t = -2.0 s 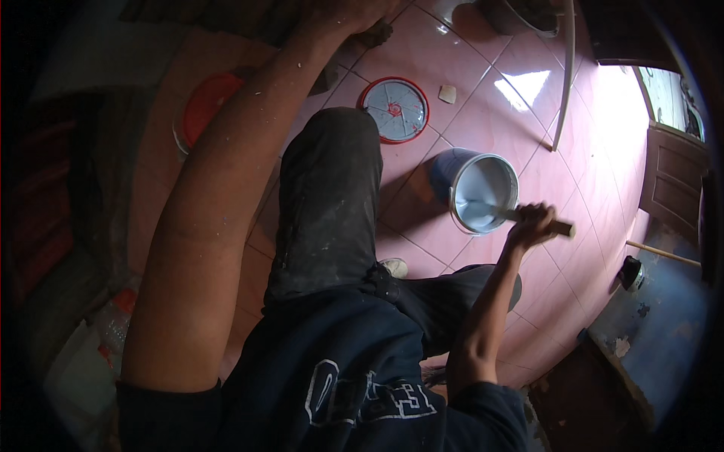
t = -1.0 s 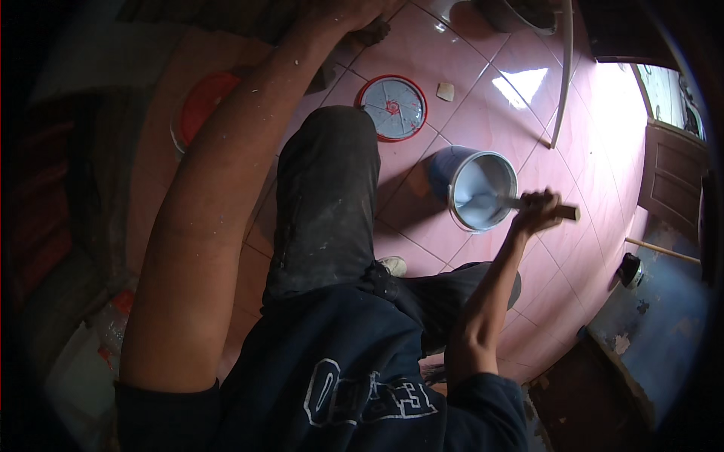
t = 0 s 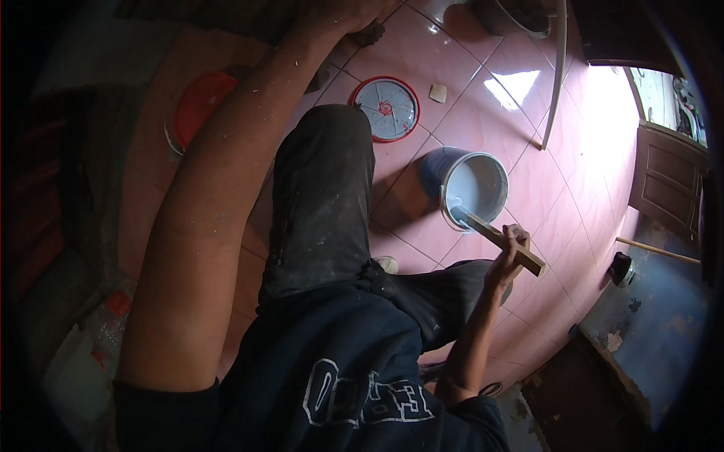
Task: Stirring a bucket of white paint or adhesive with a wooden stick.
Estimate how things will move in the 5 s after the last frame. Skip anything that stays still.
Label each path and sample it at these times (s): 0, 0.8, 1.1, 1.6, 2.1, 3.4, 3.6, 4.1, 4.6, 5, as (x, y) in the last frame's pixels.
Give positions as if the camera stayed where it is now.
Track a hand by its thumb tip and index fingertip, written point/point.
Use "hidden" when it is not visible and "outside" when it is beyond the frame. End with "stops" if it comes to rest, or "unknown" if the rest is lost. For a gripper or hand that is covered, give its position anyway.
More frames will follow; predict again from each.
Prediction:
wooden stirring stick: (498, 238) (478, 245) (498, 233) (513, 193) (503, 216) (510, 210) (496, 234) (505, 207) (525, 192) (510, 231)
right hand: (514, 234)/(513, 238) (482, 260)/(491, 250) (509, 269)/(516, 266) (524, 205)/(527, 196) (506, 212)/(514, 217) (521, 229)/(525, 235) (505, 230)/(510, 237) (521, 220)/(526, 228) (516, 187)/(522, 190) (507, 226)/(513, 232)

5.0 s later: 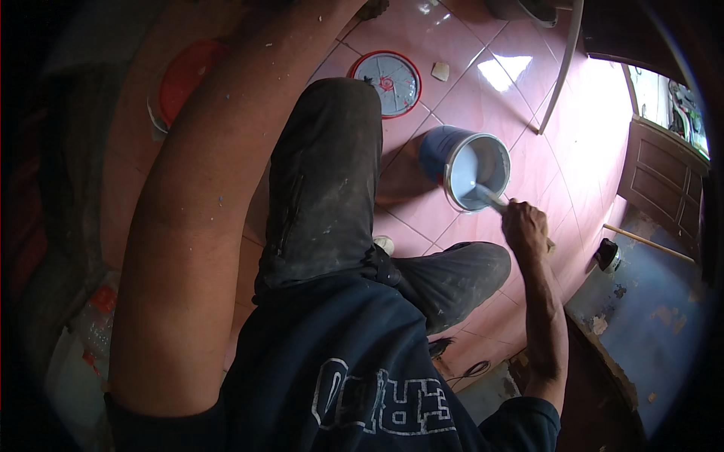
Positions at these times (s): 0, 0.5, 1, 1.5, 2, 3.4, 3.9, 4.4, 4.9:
wooden stirring stick: (510, 214) (527, 177) (527, 172) (500, 205) (514, 215) (518, 184) (503, 195) (498, 208) (501, 215)
right hand: (508, 208)/(513, 214) (532, 178)/(539, 184) (517, 166)/(526, 172) (496, 197)/(506, 202) (514, 209)/(518, 215) (516, 179)/(521, 184) (505, 185)/(510, 193) (501, 199)/(504, 206) (500, 206)/(503, 213)

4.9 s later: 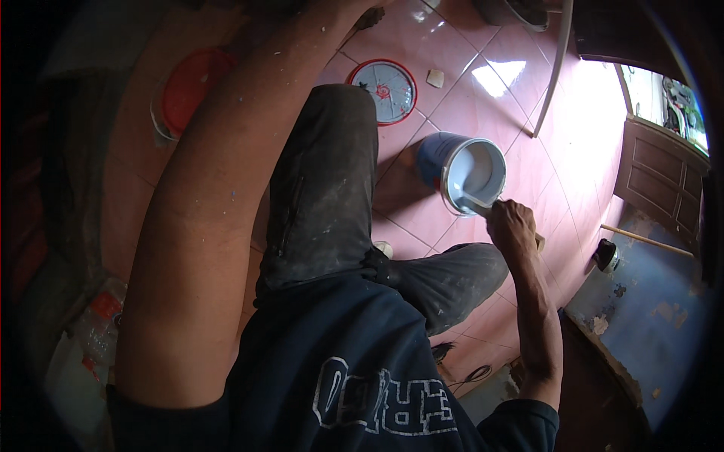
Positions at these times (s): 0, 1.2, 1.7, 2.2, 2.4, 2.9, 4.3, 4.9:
wooden stirring stick: (499, 218) (504, 197) (500, 207) (498, 213) (534, 182) (522, 180) (503, 218) (499, 212)
right hand: (498, 209)/(501, 216) (505, 192)/(512, 197) (501, 198)/(506, 205) (498, 203)/(502, 211) (514, 168)/(522, 172) (517, 176)/(524, 181) (501, 210)/(506, 216) (498, 204)/(506, 209)

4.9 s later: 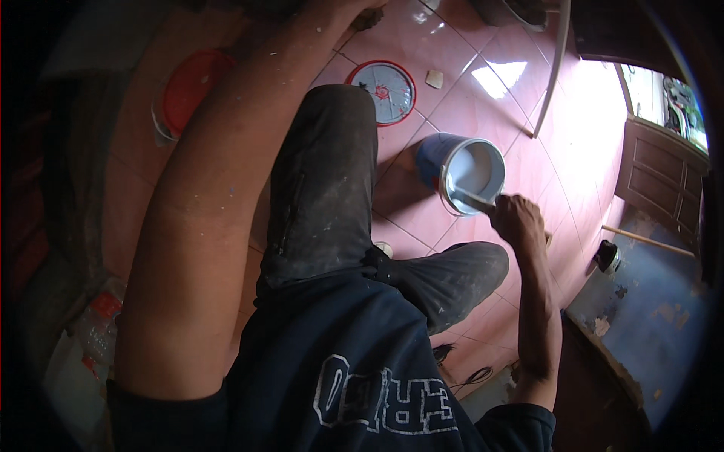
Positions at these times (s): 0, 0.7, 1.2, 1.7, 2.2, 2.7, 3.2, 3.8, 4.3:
wooden stirring stick: (500, 214) (488, 217) (524, 264) (546, 284) (538, 281) (512, 228) (524, 189) (528, 190) (519, 171)
right hand: (499, 205)/(507, 210) (504, 235)/(506, 249) (541, 310)/(538, 321) (560, 341)/(558, 352) (556, 333)/(558, 342) (525, 238)/(525, 241) (531, 171)/(535, 167) (486, 220)/(493, 216) (540, 169)/(530, 170)

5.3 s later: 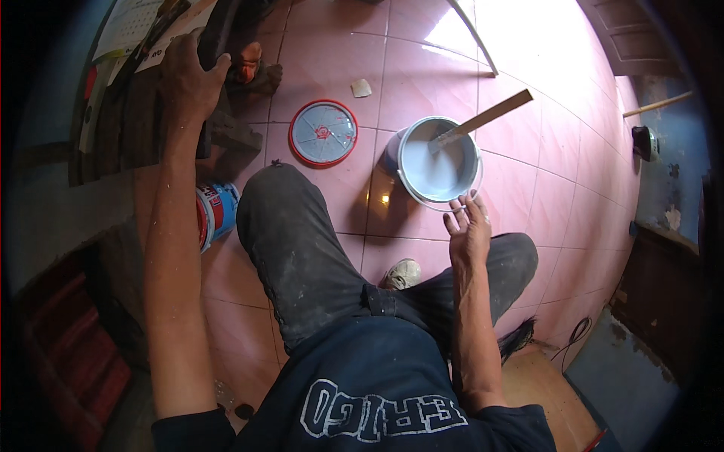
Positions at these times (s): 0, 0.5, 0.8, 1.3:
left hand: (221, 51)/(195, 28) (224, 61)/(199, 31) (221, 58)/(198, 24) (174, 269)/(169, 269)
right hand: (470, 196)/(469, 190) (484, 159)/(474, 162) (476, 149)/(468, 154) (488, 164)/(484, 176)

